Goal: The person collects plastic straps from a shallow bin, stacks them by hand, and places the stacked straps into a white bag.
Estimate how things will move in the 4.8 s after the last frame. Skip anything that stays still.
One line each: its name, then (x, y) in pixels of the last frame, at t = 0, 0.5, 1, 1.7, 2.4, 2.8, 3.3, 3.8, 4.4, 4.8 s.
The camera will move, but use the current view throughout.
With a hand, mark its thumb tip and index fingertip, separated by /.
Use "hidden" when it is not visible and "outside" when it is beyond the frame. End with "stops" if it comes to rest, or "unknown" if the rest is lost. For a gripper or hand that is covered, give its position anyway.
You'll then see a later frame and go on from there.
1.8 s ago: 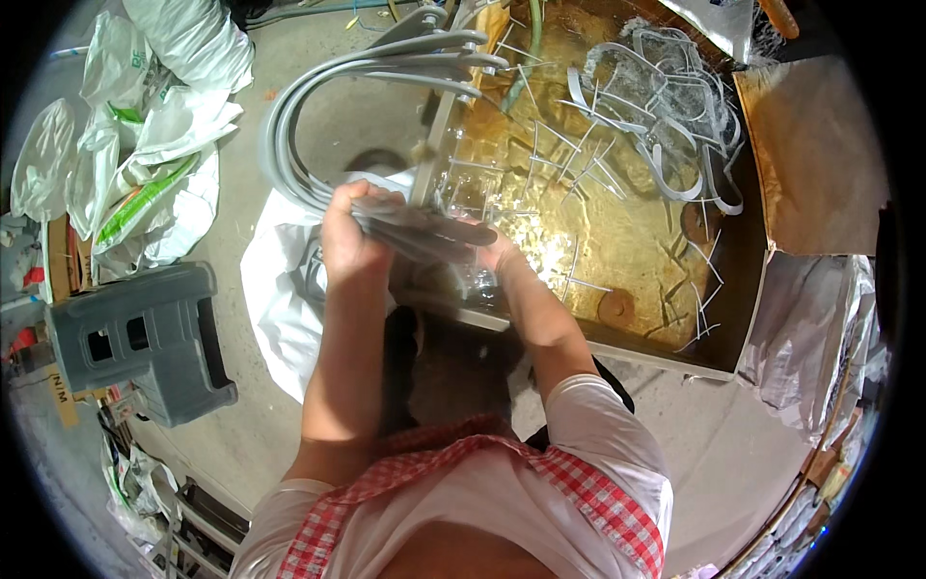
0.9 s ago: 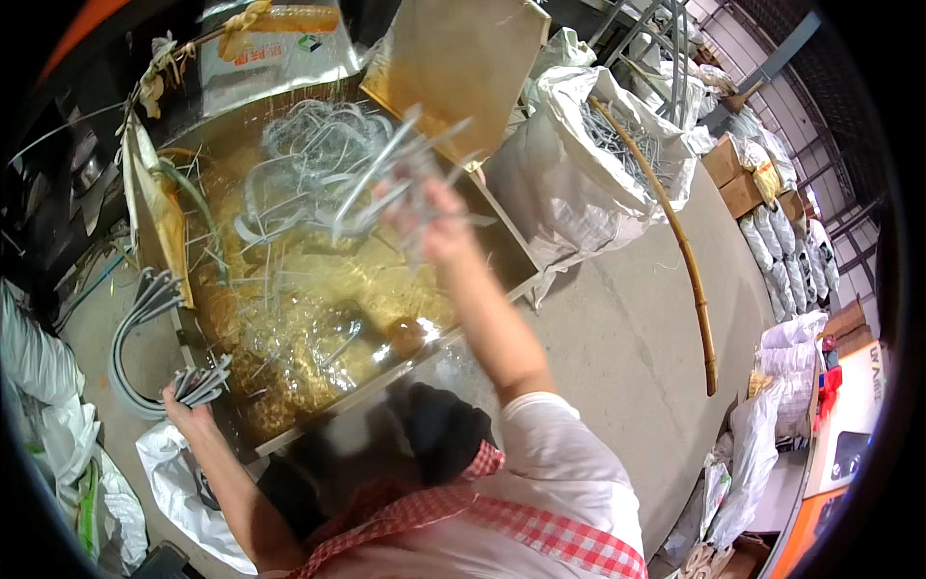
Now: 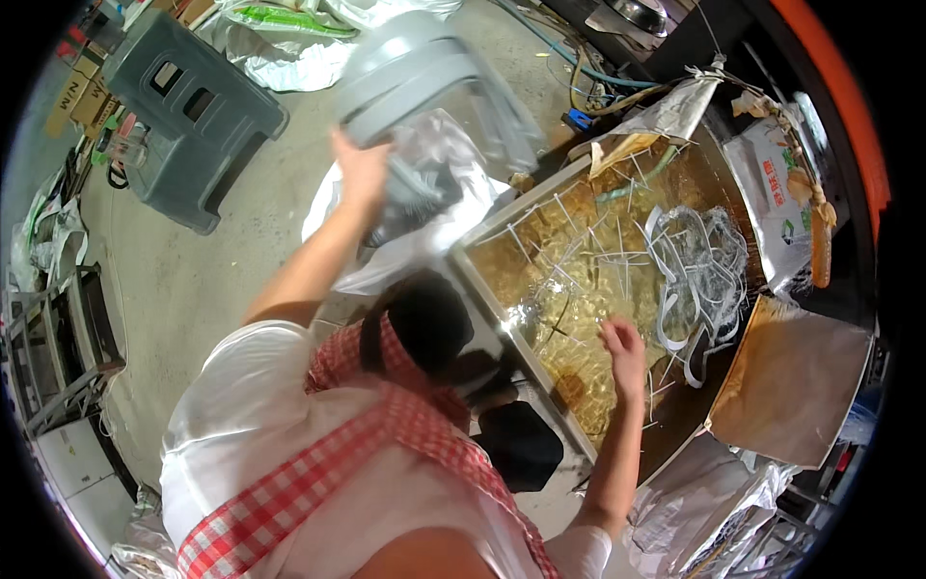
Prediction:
stack of gray plastic straps: (412, 94) (441, 179) (454, 209) hidden hidden hidden hidden hidden hidden hidden
stack of gray plastic straps: hidden hidden hidden hidden hidden (596, 295) (568, 278) stops
white woven bag: (412, 195) (397, 178) (406, 179) stops
left hand: (391, 144)/(358, 121) (434, 180)/(436, 172) (464, 205)/(465, 201) (500, 216)/(517, 204) (547, 340)/(562, 323) (555, 337)/(567, 309) (551, 299)/(555, 283) (540, 300)/(542, 290) (559, 296)/(559, 286) (555, 299)/(555, 287)
right hand: (607, 329)/(609, 322) (492, 193)/(504, 178) (493, 194)/(503, 174) (634, 308)/(653, 305) (621, 320)/(620, 323) (565, 318)/(564, 327) (663, 301)/(683, 295) (694, 281)/(702, 288) (653, 289)/(650, 307) (614, 347)/(621, 352)

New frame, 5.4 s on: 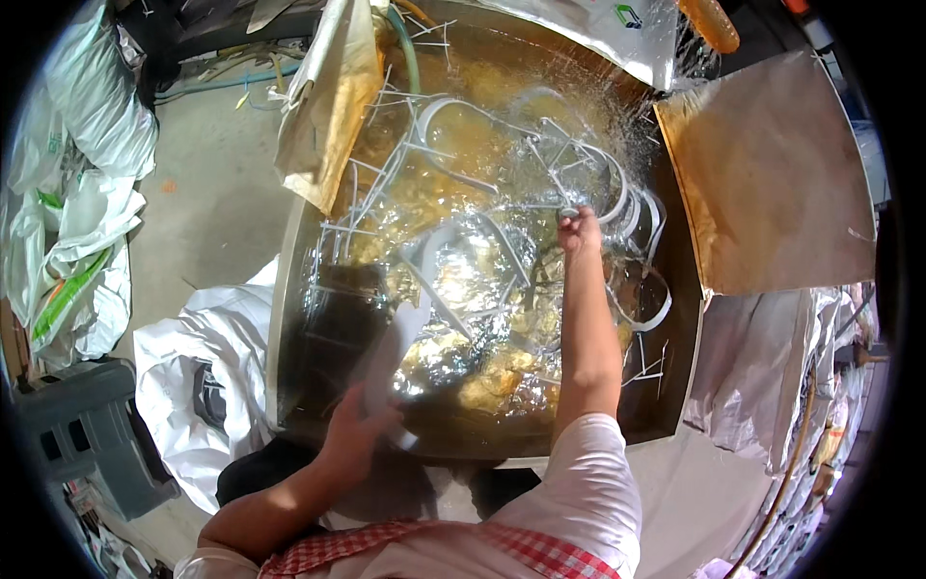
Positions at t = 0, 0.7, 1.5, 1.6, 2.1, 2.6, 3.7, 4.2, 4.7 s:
stack of gray plastic straps: (388, 362) (394, 344) (375, 359) (371, 359) (373, 346) (384, 373) (154, 345) (332, 354) (423, 360)
left hand: (393, 414)/(386, 391) (402, 405)/(394, 388) (381, 383)/(386, 371) (384, 373)/(390, 359) (366, 375)/(379, 362) (391, 431)/(383, 392) (143, 382)/(167, 400) (354, 424)/(355, 393) (398, 401)/(432, 382)
right hand: (583, 200)/(576, 203) (479, 170)/(478, 175) (526, 352)/(534, 335) (533, 374)/(543, 359) (417, 438)/(431, 392) (471, 392)/(470, 359) (514, 244)/(485, 237) (669, 298)/(650, 310) (470, 417)/(461, 407)

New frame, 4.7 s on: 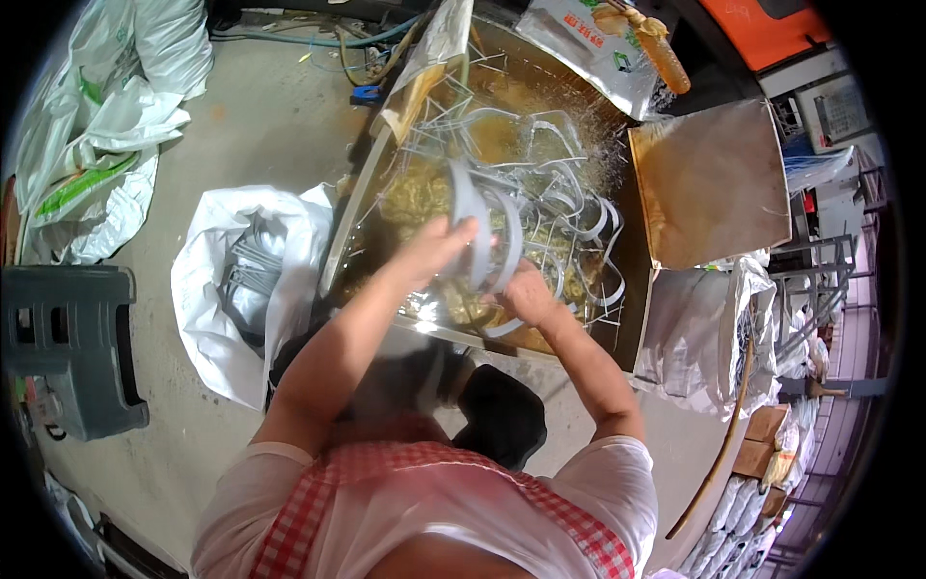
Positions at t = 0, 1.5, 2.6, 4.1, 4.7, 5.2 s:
stack of gray plastic straps: (477, 224) (485, 226) (472, 185) (268, 262) hidden hidden
left hand: (478, 223)/(489, 229) (465, 243)/(486, 225) (408, 214)/(401, 182) (276, 257)/(283, 260) (251, 258)/(246, 250) (482, 323)/(476, 303)
right hand: (491, 290)/(487, 279) (498, 225)/(494, 208) (527, 288)/(528, 276) (296, 252)/(298, 222) (528, 327)/(533, 323) (524, 282)/(515, 282)

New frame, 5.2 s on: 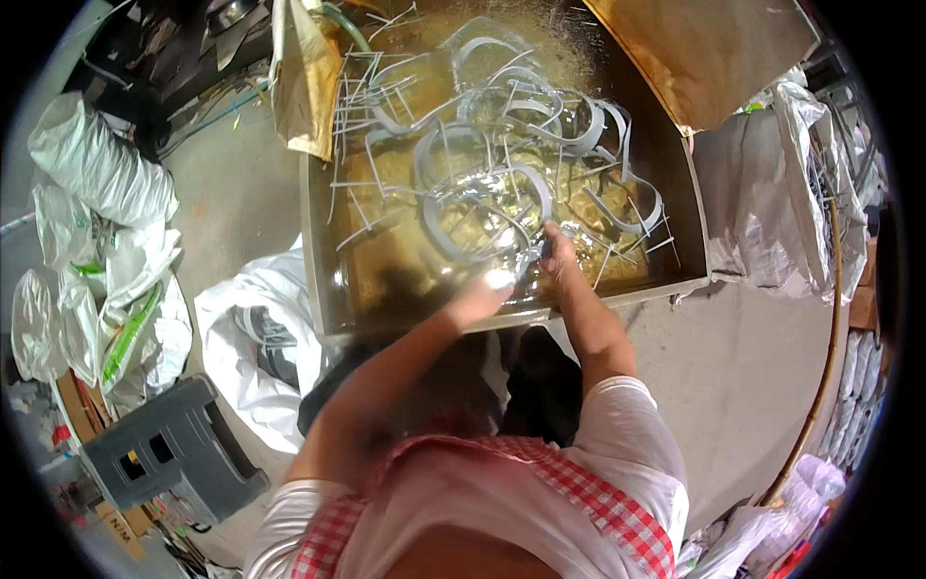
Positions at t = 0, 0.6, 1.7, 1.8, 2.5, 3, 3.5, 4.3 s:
stack of gray plastic straps: hidden (459, 224) (382, 197) (381, 198) (365, 235) (318, 235) (345, 215) (369, 255)
left hand: (509, 289)/(498, 267) (456, 239)/(449, 222) (414, 220)/(410, 212) (410, 219)/(409, 210) (387, 229)/(390, 214) (304, 260)/(331, 250) (364, 234)/(362, 230) (382, 247)/(392, 232)
right hand: (547, 219)/(540, 221) (519, 217)/(515, 217) (584, 160)/(576, 142) (571, 160)/(556, 146) (464, 189)/(457, 161) (521, 188)/(469, 203) (524, 149)/(518, 137) (483, 154)/(504, 149)

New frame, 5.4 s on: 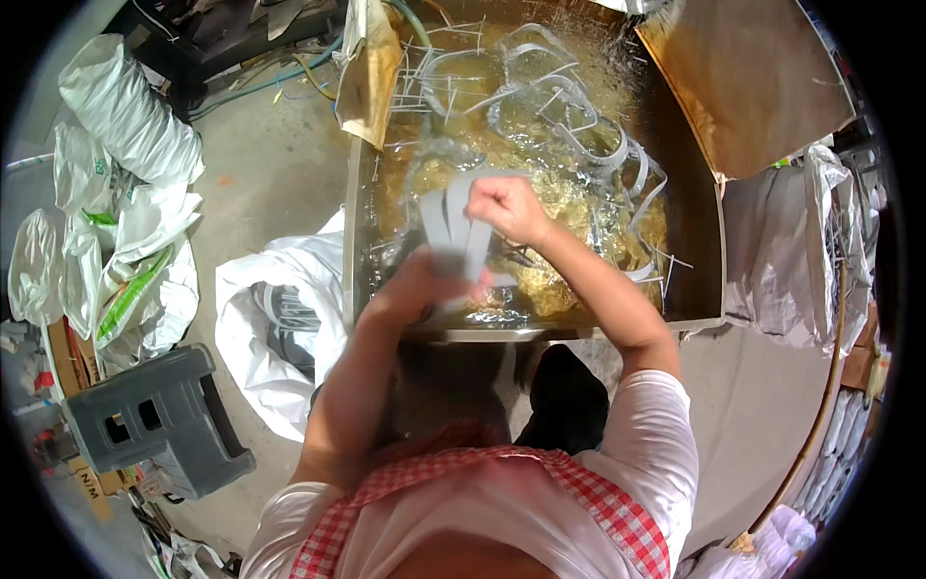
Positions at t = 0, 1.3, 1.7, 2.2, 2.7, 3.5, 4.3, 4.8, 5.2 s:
stack of gray plastic straps: (457, 232) (414, 245) (418, 247) (394, 239) (432, 250) (493, 278) (503, 145) (443, 142) (407, 131)
bunch of thin gray plastic scraps: hidden hidden hidden hidden hidden hidden (565, 279) (542, 284) (523, 300)
left hand: (475, 290)/(483, 260) (409, 236)/(435, 212) (412, 277)/(443, 249) (381, 282)/(403, 237) (465, 255)/(462, 236) (485, 338)/(524, 293) (469, 226)/(401, 170) (422, 226)/(419, 203) (391, 217)/(402, 198)
right hand: (475, 207)/(483, 200) (529, 198)/(536, 179) (507, 182)/(469, 201) (527, 191)/(524, 174) (578, 248)/(585, 234) (509, 217)/(479, 170) (540, 176)/(538, 172) (614, 221)/(520, 193) (518, 263)/(481, 247)

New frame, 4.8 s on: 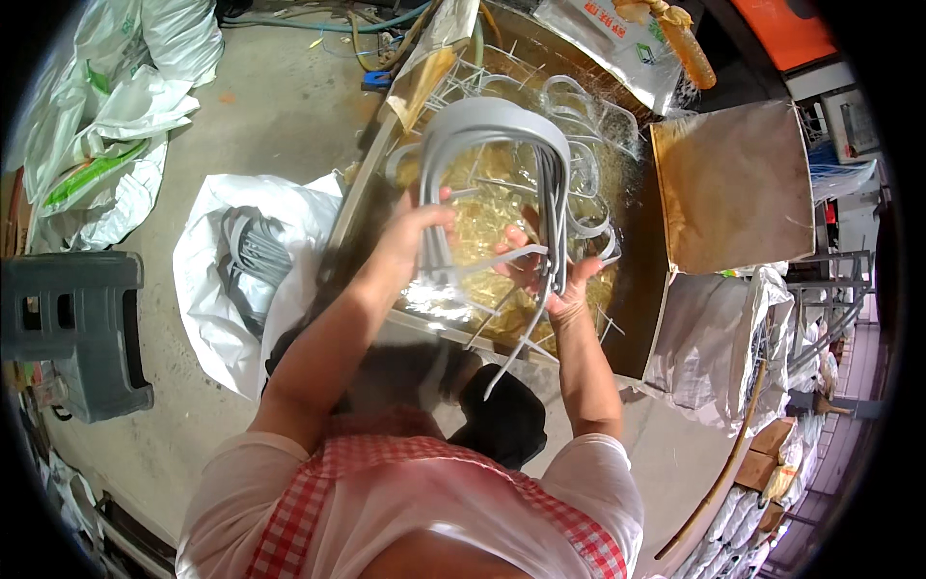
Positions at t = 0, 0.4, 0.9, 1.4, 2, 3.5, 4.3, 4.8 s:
stack of gray plastic straps: (492, 152) (459, 129) (474, 229) (449, 265) (444, 235) stops
bunch of thin gray plastic scraps: (524, 297) (521, 300) (708, 308) hidden hidden hidden hidden hidden
gray plastic strap: hidden hidden hidden hidden (526, 275) (513, 274) (529, 275) (531, 220)
tangled gray plastic straps: hidden hidden hidden (601, 260) (601, 260) (594, 253) (653, 257) (661, 248)
left hand: (446, 213)/(444, 193) (417, 195)/(427, 183) (442, 248)/(445, 186) (429, 283)/(459, 249) (515, 295)/(507, 292) (513, 298)/(510, 305) (515, 314)/(504, 303) (528, 274)/(528, 261)
right hand: (602, 263)/(525, 218) (529, 268)/(498, 247) (707, 321)/(714, 314) (623, 313)/(629, 312) (533, 295)/(537, 279) (591, 257)/(596, 271) (634, 267)/(636, 258) (651, 271)/(648, 249)

